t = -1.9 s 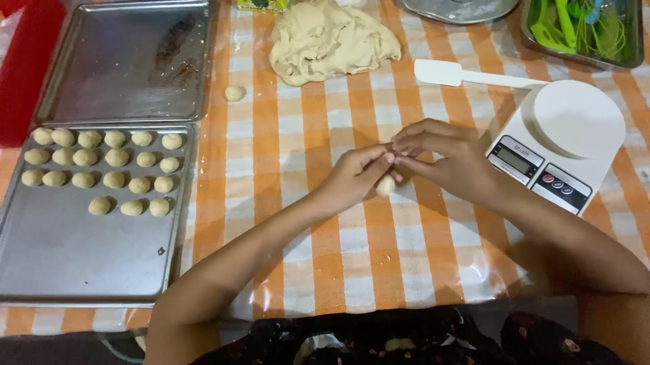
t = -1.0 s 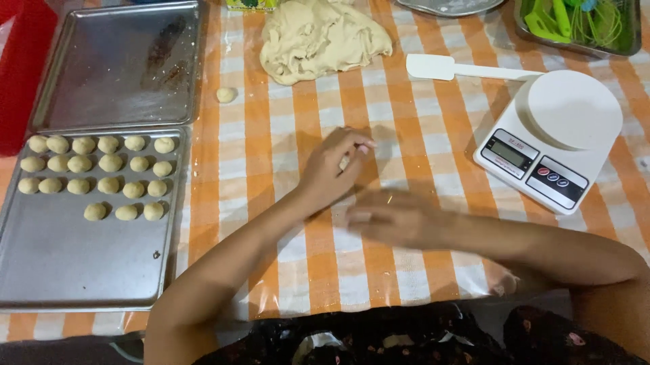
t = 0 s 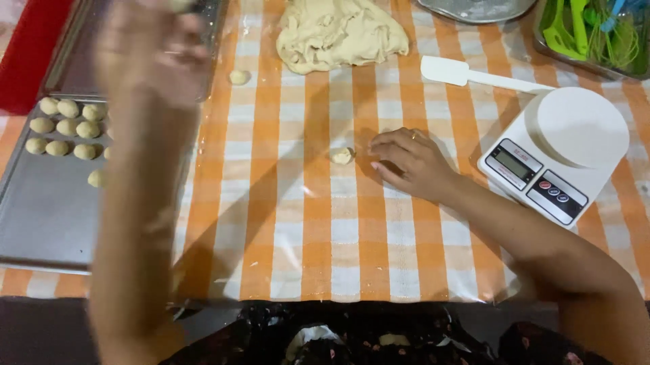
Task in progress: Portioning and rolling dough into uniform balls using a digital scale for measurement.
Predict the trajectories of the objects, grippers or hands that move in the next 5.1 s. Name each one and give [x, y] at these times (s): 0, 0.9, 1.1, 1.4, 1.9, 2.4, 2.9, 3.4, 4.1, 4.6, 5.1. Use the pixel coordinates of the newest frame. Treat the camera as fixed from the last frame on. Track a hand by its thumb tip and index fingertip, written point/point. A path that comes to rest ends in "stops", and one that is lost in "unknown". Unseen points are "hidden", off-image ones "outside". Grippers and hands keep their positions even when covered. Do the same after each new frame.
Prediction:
small dough ball: [181, 4] [75, 172] stops
small dough ball: [342, 155] [342, 155] [342, 155] [342, 155] [342, 155] [358, 168] [372, 149] [376, 141] [376, 149] stops
left hand: outside [75, 168]/[74, 160] [79, 168]/[75, 169] [51, 163]/[30, 145] [354, 173]/[351, 140] [373, 175]/[369, 150] [376, 161]/[371, 139] [372, 148]/[378, 135] [372, 151]/[374, 144] [379, 157]/[378, 131] [373, 154]/[376, 146]
right hand: [373, 161]/[371, 154] [375, 160]/[371, 158] [372, 159]/[370, 158] [371, 162]/[371, 158] [370, 166]/[369, 162] [374, 175]/[372, 159] [381, 148]/[379, 137] [380, 147]/[379, 120] [373, 153]/[368, 131] [374, 156]/[370, 146] [370, 169]/[363, 120]

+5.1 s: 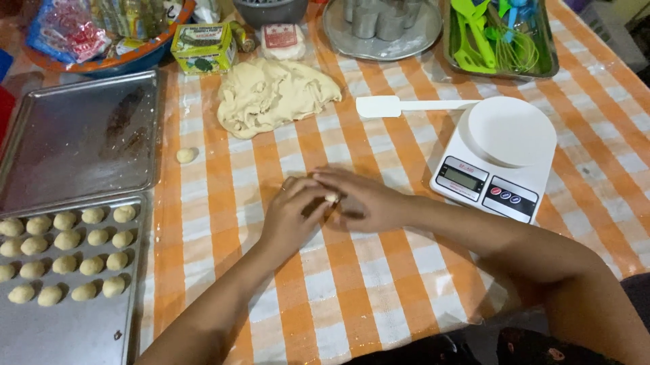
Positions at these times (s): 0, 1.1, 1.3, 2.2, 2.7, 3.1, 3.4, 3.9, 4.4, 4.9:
small dough ball: [332, 199] [339, 202] [349, 195] [341, 202] [336, 206] [335, 207] hidden hidden hidden hidden
small dough ball: [186, 155] [186, 155] [186, 155] [232, 172] [260, 183] stops
left hand: [330, 201]/[331, 194] [336, 208]/[332, 199] [327, 201]/[326, 198] [248, 166]/[250, 162] [273, 181]/[273, 167] stops
right hand: [329, 219]/[310, 174] [328, 221]/[317, 188] [334, 203]/[328, 188] [329, 211]/[318, 195] [331, 218]/[325, 202] [332, 217]/[322, 210] [326, 277]/[309, 262] [338, 269]/[312, 256] [333, 271]/[321, 268] [321, 249]/[297, 227]

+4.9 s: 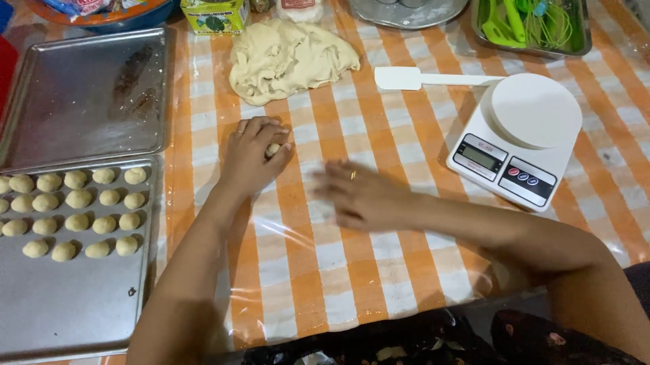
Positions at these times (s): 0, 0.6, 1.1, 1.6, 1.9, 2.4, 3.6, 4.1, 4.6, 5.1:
small dough ball: hidden [372, 212] [373, 226] hidden hidden hidden hidden [344, 172] hidden hidden
left hand: [286, 149]/[284, 135] [286, 149]/[285, 136] [285, 148]/[287, 136] [290, 144]/[279, 149] stops
right hand: [333, 220]/[310, 196] [385, 200]/[373, 193] [383, 232]/[367, 234] [321, 185]/[307, 172] [312, 246]/[299, 237] [340, 151]/[323, 140] [301, 203]/[295, 188] [339, 157]/[327, 144] [330, 227]/[317, 208] [313, 162]/[306, 140]

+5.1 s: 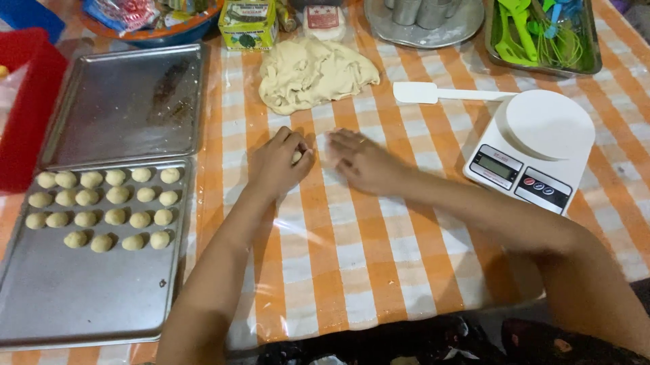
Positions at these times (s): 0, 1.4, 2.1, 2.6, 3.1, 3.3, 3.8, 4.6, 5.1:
small dough ball: hidden [361, 152] [183, 99] [52, 247] [49, 245] [54, 242] stops
small dough ball: [297, 156] hidden [296, 161] [296, 161] [296, 161] [296, 161] [319, 164] [355, 169] hidden
left hand: [310, 154]/[304, 154] [354, 164]/[347, 138] [180, 86]/[178, 84] [47, 245]/[44, 238] [55, 239]/[46, 234] [67, 247]/[35, 227] [324, 183]/[319, 156] [351, 185]/[345, 171] [302, 147]/[299, 132]
right hand: [334, 166]/[328, 146] [350, 163]/[350, 139] [346, 170]/[348, 156] [348, 173]/[347, 166] [348, 174]/[346, 169] [348, 174]/[345, 169] [346, 173]/[345, 172] [343, 183]/[341, 126] [354, 213]/[345, 217]

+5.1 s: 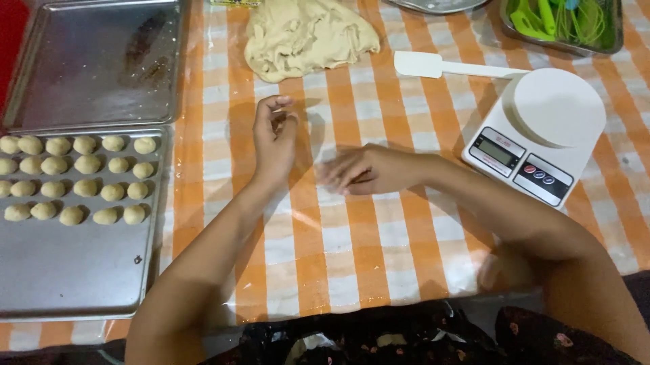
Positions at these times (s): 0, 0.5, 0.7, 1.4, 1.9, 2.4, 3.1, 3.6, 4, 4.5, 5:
small dough ball: hidden hidden hidden hidden hidden hidden hidden hidden [358, 177] [361, 155] [364, 134]
left hand: [292, 119]/[288, 102] [295, 116]/[294, 102] [295, 117]/[294, 102] [297, 118]/[301, 108] [297, 119]/[302, 109] [299, 118]/[303, 110] [299, 117]/[305, 111] [297, 118]/[303, 111] [298, 120]/[305, 112] stops
right hand: [344, 194]/[334, 197] [317, 215]/[295, 183] [341, 203]/[321, 195] [341, 158]/[336, 153] [350, 175]/[357, 172] [349, 209]/[326, 184] [346, 218]/[330, 184] [331, 234]/[308, 212] [360, 182]/[349, 172] [333, 168]/[320, 143] [348, 138]/[363, 131]

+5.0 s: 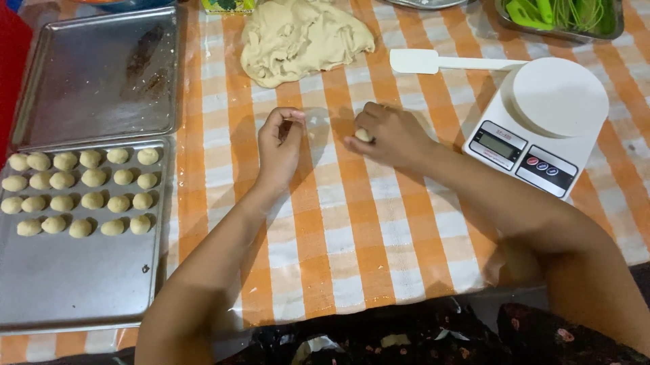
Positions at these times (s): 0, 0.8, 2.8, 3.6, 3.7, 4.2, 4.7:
small dough ball: [363, 135] hidden hidden [10, 225] [2, 225] [8, 223] hidden
right hand: [346, 139]/[361, 132] [357, 127]/[348, 130] [340, 145]/[333, 146] [343, 148]/[336, 148] [342, 149]/[335, 149] [341, 156]/[334, 154] [342, 156]/[335, 154]

